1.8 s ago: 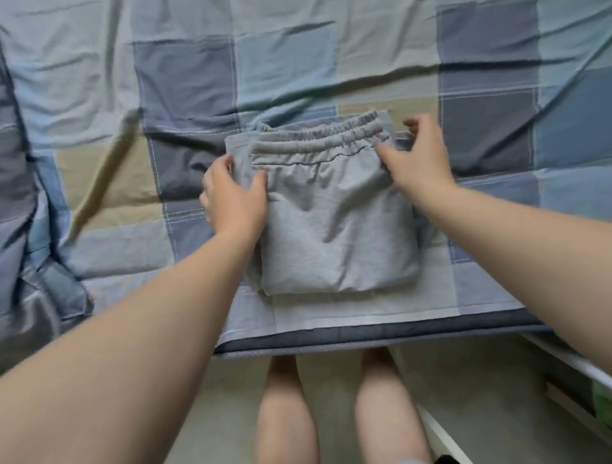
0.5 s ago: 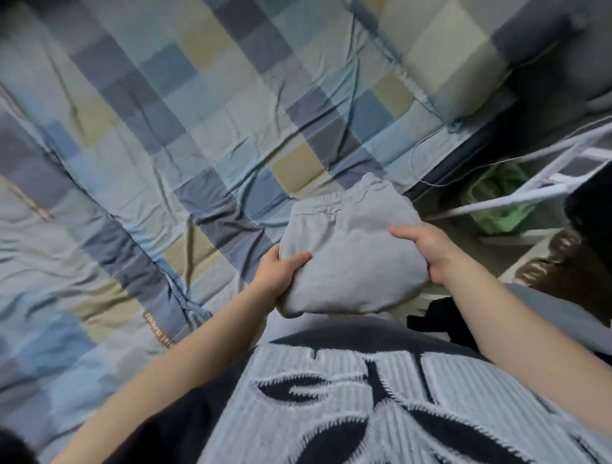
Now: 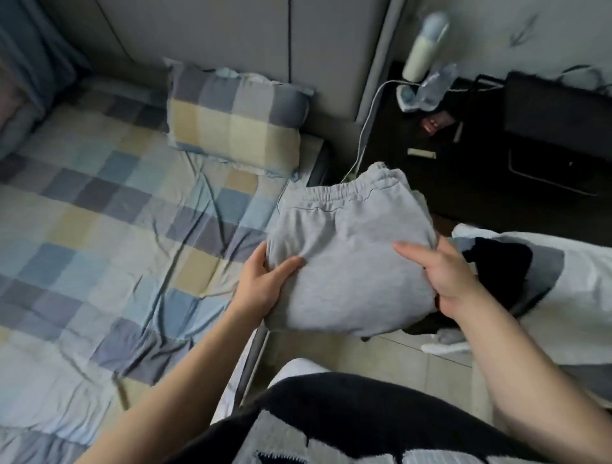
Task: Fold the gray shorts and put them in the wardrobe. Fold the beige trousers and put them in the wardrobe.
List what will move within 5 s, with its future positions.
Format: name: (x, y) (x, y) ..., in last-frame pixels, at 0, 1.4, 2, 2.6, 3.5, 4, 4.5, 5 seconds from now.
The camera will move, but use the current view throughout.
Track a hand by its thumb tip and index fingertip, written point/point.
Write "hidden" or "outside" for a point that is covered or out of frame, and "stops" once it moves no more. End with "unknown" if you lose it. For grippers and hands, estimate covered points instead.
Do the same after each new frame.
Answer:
gray shorts: (350, 258) outside outside outside stops
beige trousers: (572, 301) (572, 301) (572, 301) (572, 301) (572, 301) (572, 301) (572, 301) outside
left hand: (301, 258)/(291, 248) outside outside outside outside outside outside outside
right hand: (393, 245)/(390, 230) outside outside outside outside outside outside outside

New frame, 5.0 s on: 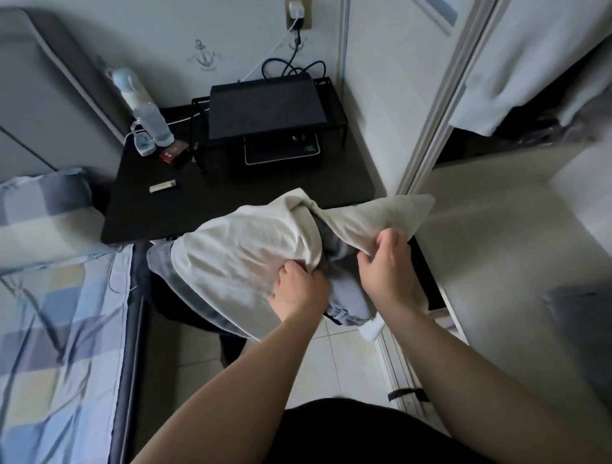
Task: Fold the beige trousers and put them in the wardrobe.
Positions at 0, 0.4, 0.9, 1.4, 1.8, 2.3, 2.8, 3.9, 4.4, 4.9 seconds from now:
beige trousers: (273, 251) (260, 243) (127, 267) outside outside outside outside outside outside outside
left hand: (311, 272)/(300, 272) (265, 266)/(267, 285) outside outside outside outside outside outside outside outside
right hand: (368, 253)/(379, 247) (390, 237)/(388, 240) (197, 94)/(198, 106) outside outside outside outside outside outside outside

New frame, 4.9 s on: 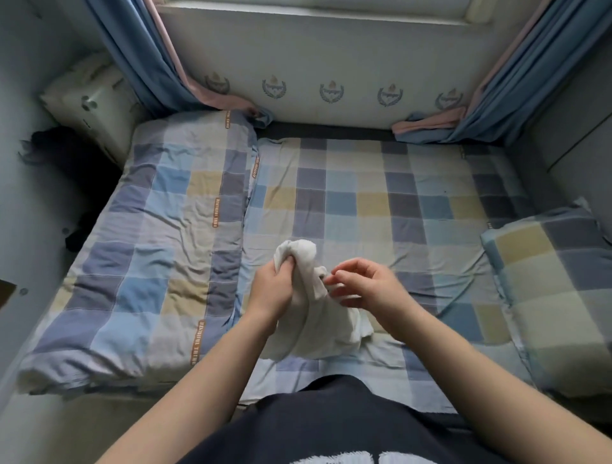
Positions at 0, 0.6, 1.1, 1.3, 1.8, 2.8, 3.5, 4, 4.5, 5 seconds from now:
beige trousers: (311, 308) (311, 290) (336, 286) (330, 291) (315, 325) (320, 337) (317, 336) (307, 332) (313, 338) (315, 339)
left hand: (291, 257)/(299, 267) (290, 238)/(301, 242) (337, 304)/(314, 282) (301, 279)/(306, 280) (278, 273)/(290, 273) (304, 286)/(310, 277) (240, 294)/(251, 286) (186, 321)/(194, 319) (203, 340)/(204, 335) (201, 336)/(209, 322)
right hand: (335, 277)/(333, 277) (337, 279)/(331, 288) (361, 233)/(357, 234) (357, 242)/(349, 242) (333, 311)/(334, 304) (319, 323)/(325, 287) (378, 291)/(371, 290) (440, 301)/(431, 298) (437, 316)/(416, 306) (421, 319)/(425, 319)

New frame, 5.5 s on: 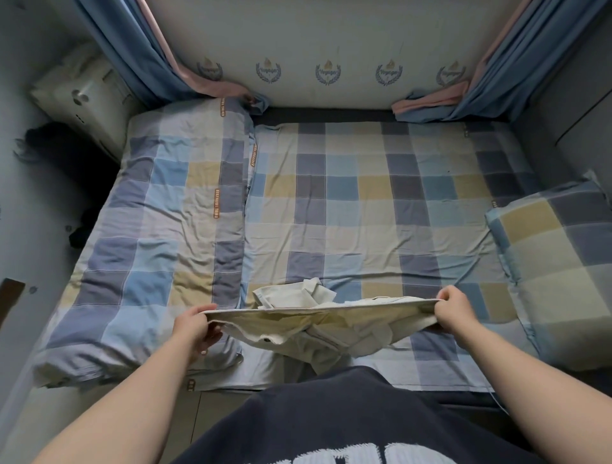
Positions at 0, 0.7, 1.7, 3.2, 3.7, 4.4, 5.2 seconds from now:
beige trousers: (320, 327) (308, 304) outside hidden hidden hidden hidden
left hand: (202, 324)/(214, 307) (206, 271)/(208, 274) outside unknown
right hand: (447, 309)/(438, 303) (430, 275)/(417, 260) unknown

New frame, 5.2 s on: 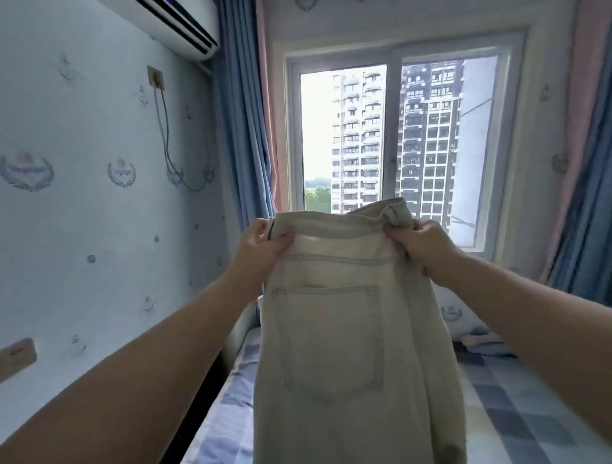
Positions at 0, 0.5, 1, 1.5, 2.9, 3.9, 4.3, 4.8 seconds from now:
beige trousers: (354, 344) (290, 394) (292, 442) (292, 442) outside outside outside outside
left hand: (297, 235)/(283, 234) (273, 358)/(270, 355) (278, 398)/(272, 391) outside outside outside outside outside
right hand: (383, 231)/(385, 236) (315, 348)/(316, 352) (306, 393)/(313, 387) outside outside outside outside outside

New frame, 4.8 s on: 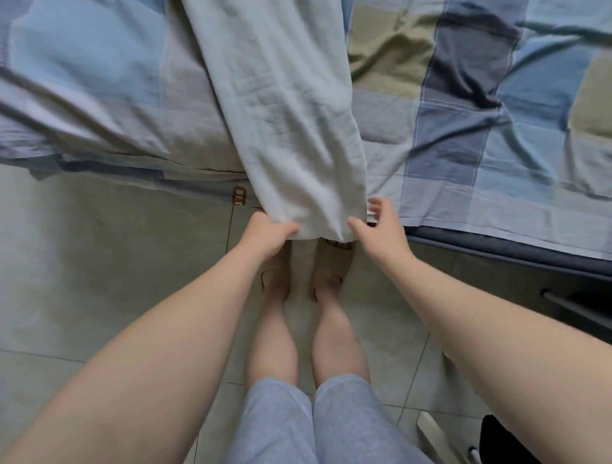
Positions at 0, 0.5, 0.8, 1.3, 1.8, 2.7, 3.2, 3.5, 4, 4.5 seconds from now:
beige trousers: (287, 105) (284, 121) (257, 103) (123, 49) outside hidden outside outside outside outside
left hand: (298, 228)/(289, 222) (292, 240)/(288, 240) (268, 315)/(275, 294) (170, 358)/(183, 343) outside outside outside outside outside (169, 119)/(113, 120)
right hand: (347, 219)/(364, 202) (325, 229)/(327, 229) (323, 277)/(323, 257) (312, 380)/(312, 372) outside outside/(161, 407) outside outside outside (257, 115)/(322, 134)

